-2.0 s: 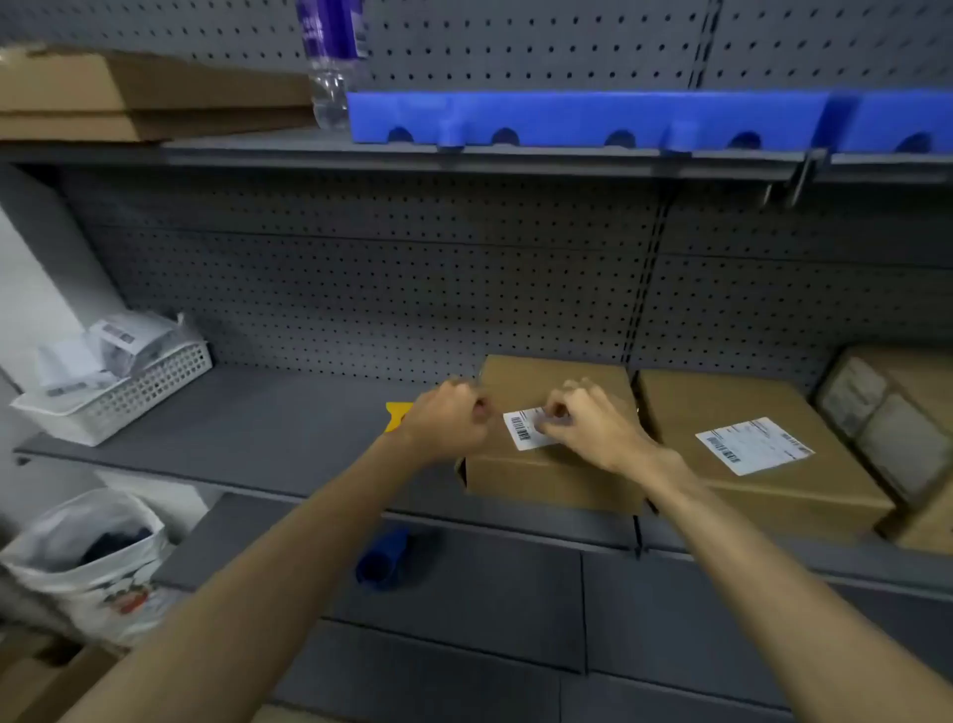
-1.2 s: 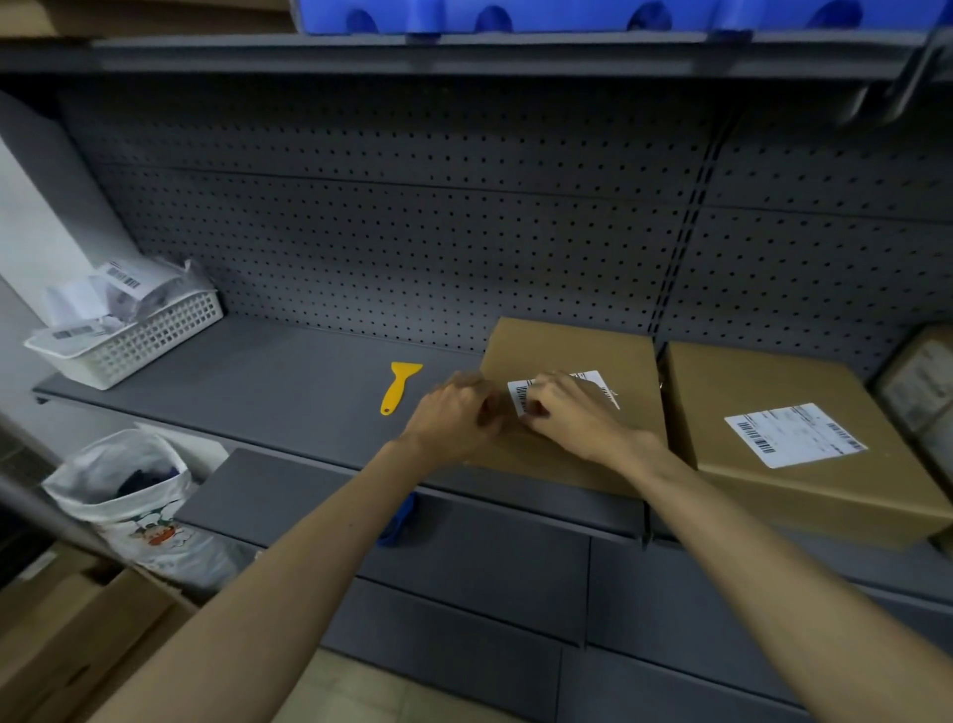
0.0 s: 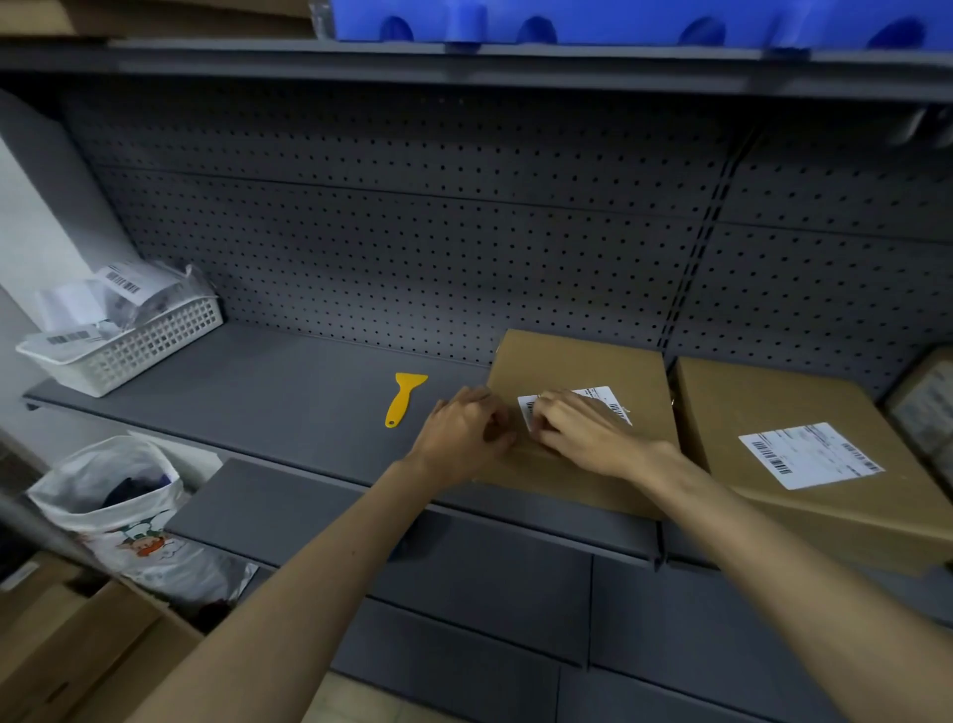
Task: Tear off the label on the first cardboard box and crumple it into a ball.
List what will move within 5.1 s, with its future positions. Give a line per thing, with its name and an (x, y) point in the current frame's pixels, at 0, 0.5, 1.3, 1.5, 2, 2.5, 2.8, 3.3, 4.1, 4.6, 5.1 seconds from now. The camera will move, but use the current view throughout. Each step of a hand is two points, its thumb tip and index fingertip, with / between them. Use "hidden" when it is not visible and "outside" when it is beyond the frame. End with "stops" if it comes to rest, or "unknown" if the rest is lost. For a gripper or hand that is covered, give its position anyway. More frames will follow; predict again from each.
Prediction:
white barcode shipping label: (575, 405) (575, 405) (575, 405) (575, 405) (552, 406) (553, 404) (558, 406) (593, 392) (632, 369) (606, 368) (578, 394)
left hand: (511, 432)/(501, 421) (511, 430)/(500, 419) (512, 428)/(500, 420) (515, 429)/(501, 421) (520, 428)/(499, 423) (518, 430)/(500, 423) (520, 426)/(511, 415) (522, 429)/(507, 426) (540, 410)/(528, 393) (629, 396)/(618, 346) (561, 392)/(570, 406)
right hand: (540, 427)/(547, 435) (547, 421)/(557, 434) (546, 419)/(556, 425) (539, 428)/(550, 430) (571, 399)/(570, 409) (556, 412)/(562, 412) (574, 396)/(573, 409) (619, 374)/(616, 387) (652, 342)/(661, 384) (620, 359)/(617, 399) (610, 382)/(615, 349)

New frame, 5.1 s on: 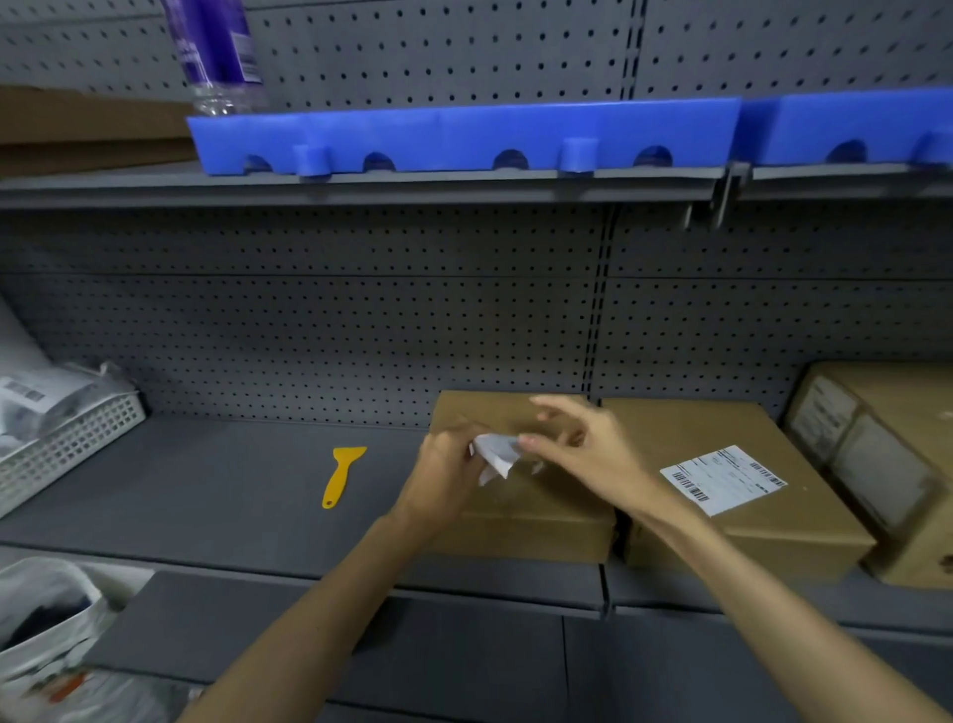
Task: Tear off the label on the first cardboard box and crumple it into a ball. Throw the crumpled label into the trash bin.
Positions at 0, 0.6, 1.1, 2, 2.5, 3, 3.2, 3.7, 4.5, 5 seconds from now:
white barcode shipping label: (497, 453) (533, 448) (512, 448) (543, 442) (546, 442) (516, 442) (511, 443) (465, 430) (436, 441) (438, 464)
left hand: (484, 453)/(493, 465) (550, 487)/(532, 418) (510, 451)/(524, 459) (553, 452)/(541, 407) (559, 466)/(553, 407) (529, 455)/(517, 412) (516, 462)/(508, 424) (453, 444)/(471, 434) (434, 451)/(438, 421) (436, 451)/(429, 474)
right hand: (522, 440)/(526, 406) (535, 438)/(536, 441) (534, 424)/(520, 441) (539, 440)/(537, 434) (552, 435)/(545, 437) (525, 426)/(503, 452) (518, 435)/(506, 442) (549, 417)/(545, 454) (538, 460)/(545, 463) (549, 458)/(552, 462)

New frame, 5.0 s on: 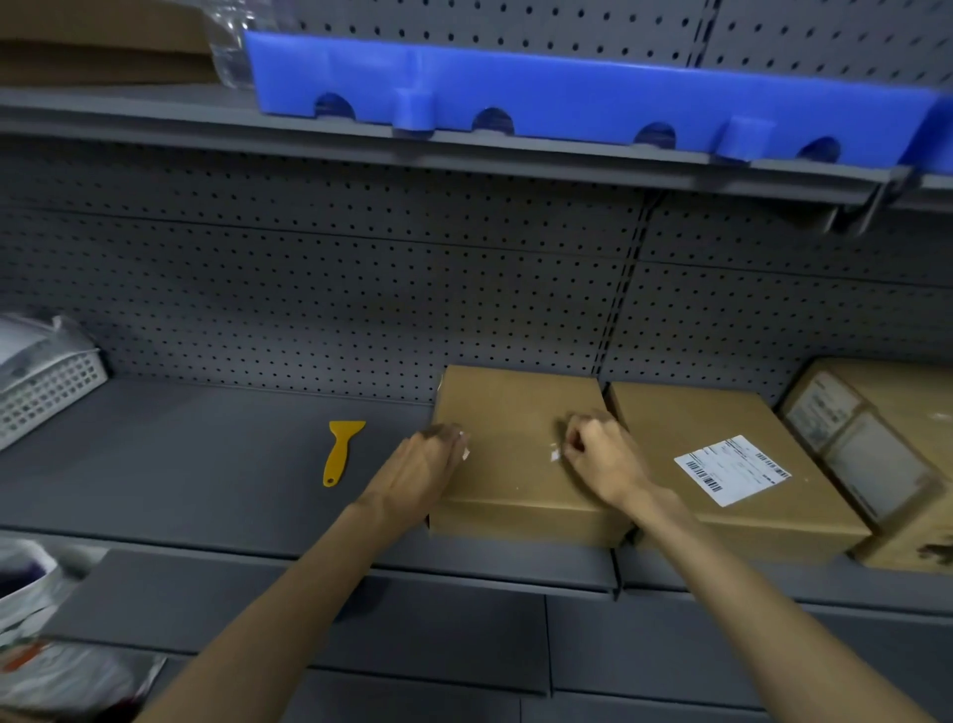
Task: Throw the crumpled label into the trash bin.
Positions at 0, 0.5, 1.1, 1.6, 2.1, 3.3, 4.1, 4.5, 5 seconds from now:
white barcode shipping label: (463, 449) (463, 440) (462, 442) (477, 429) (553, 424) outside outside outside outside
left hand: (460, 436)/(452, 459) (461, 437)/(464, 443) (463, 441)/(450, 458) (456, 449)/(466, 453) (562, 427)/(553, 418) outside outside outside outside
right hand: (569, 444)/(572, 447) (542, 452)/(545, 454) (507, 463)/(518, 459) (541, 448)/(544, 438) (630, 442)/(628, 443) outside unknown

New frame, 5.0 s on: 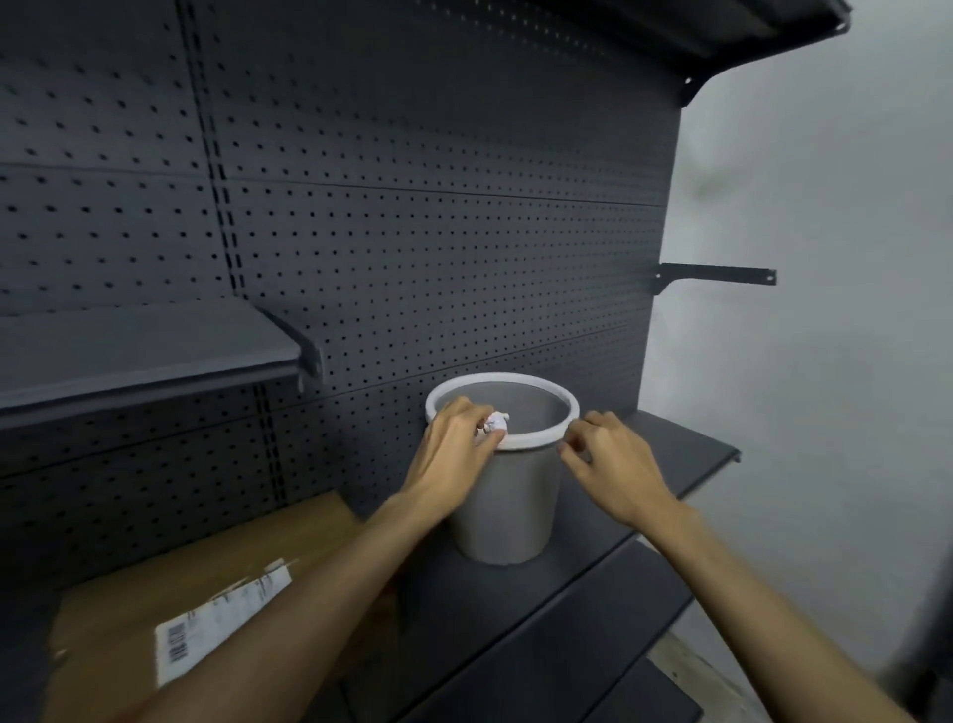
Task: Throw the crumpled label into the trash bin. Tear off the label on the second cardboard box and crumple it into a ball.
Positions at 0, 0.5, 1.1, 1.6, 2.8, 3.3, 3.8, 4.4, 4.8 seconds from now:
white barcode shipping label: (496, 423) (511, 391) (530, 408) (537, 414) hidden hidden hidden hidden hidden
left hand: (498, 426)/(495, 423) (515, 388)/(504, 391) (528, 408)/(528, 410) (522, 412)/(528, 412) outside unknown
right hand: (562, 440)/(573, 450) (563, 390)/(564, 399) (589, 384)/(586, 392) (594, 387)/(593, 398) outside unknown

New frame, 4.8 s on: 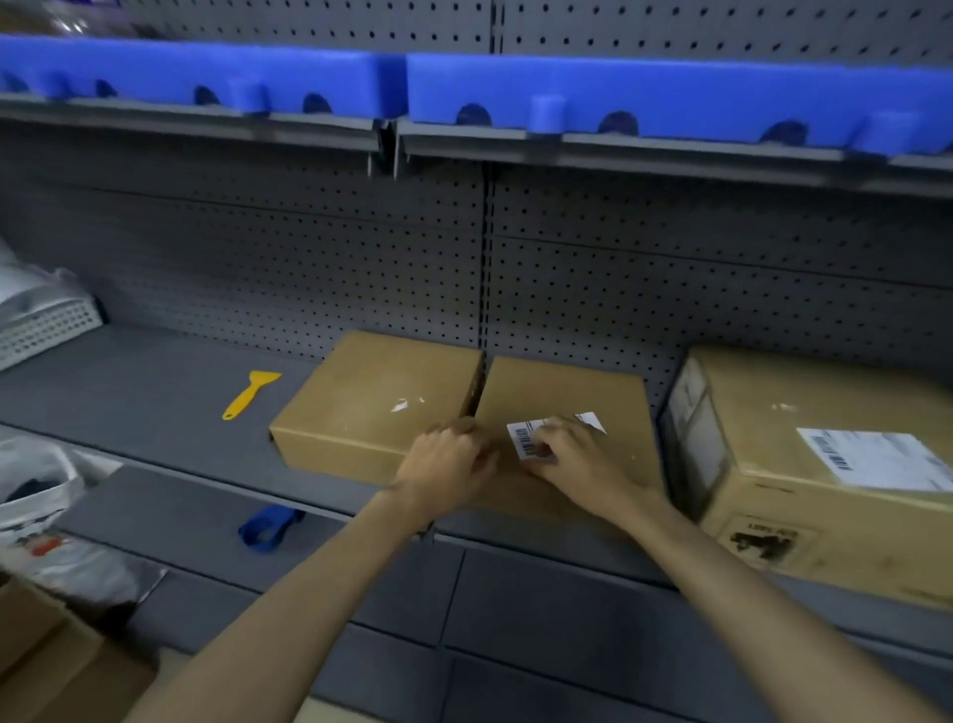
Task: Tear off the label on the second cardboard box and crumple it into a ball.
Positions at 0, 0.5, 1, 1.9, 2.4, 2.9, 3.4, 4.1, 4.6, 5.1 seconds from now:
white barcode shipping label: (554, 434) (554, 434) (554, 434) (554, 434) (553, 424) (556, 419) (637, 357) (536, 402) (541, 423) (543, 420)
left hand: (495, 444)/(481, 446) (500, 454)/(490, 449) (502, 452)/(491, 450) (504, 453)/(490, 451) (505, 452)/(485, 455) (506, 452)/(488, 448) (509, 450)/(491, 445) (546, 404)/(537, 357) (522, 429)/(548, 389) (534, 434)/(550, 390)
right hand: (522, 457)/(539, 450) (528, 449)/(534, 454) (531, 447)/(536, 453) (542, 463)/(539, 465) (576, 406)/(574, 415) (582, 408)/(580, 417) (666, 359)/(657, 362) (572, 411)/(572, 408) (548, 425)/(559, 399) (559, 410)/(554, 421)

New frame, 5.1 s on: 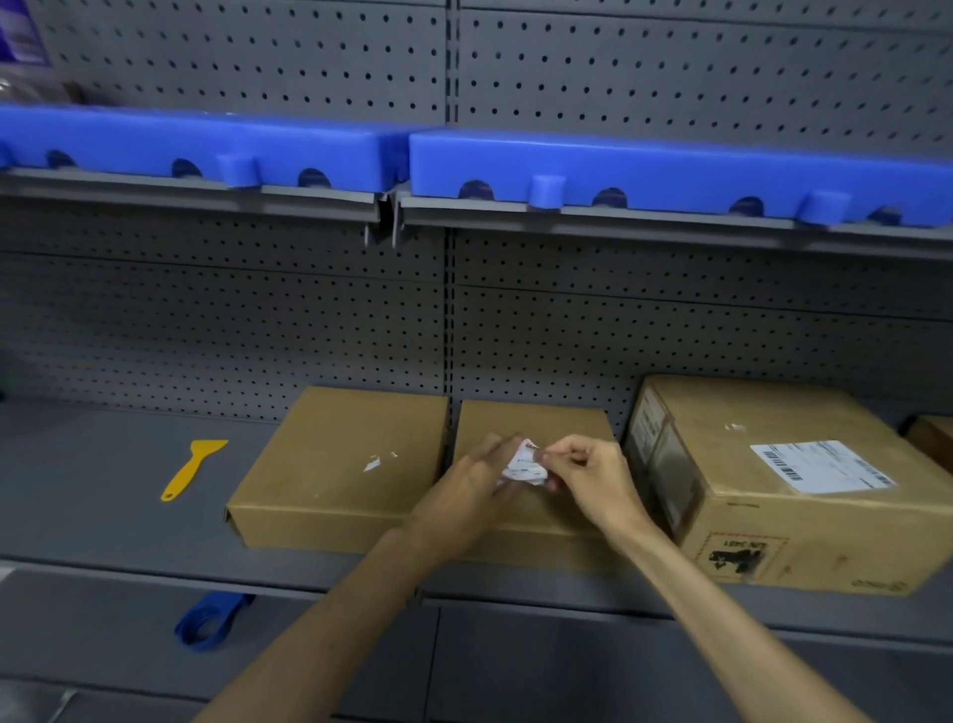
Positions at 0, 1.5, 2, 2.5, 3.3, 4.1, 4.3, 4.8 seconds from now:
white barcode shipping label: (526, 464) (531, 458) (515, 463) (481, 448) (488, 457) (484, 469) (483, 463) (475, 454)
left hand: (522, 480)/(532, 434) (530, 470)/(524, 429) (531, 474)/(531, 469) (483, 456)/(481, 439) (489, 463)/(493, 455) (488, 463)/(482, 480) (483, 462)/(487, 472) (460, 458)/(470, 438)
right hand: (542, 453)/(539, 464) (541, 455)/(539, 458) (526, 462)/(508, 468) (572, 465)/(565, 477) (546, 479)/(546, 482) (538, 468)/(547, 467) (503, 481)/(504, 463) (543, 474)/(547, 465)

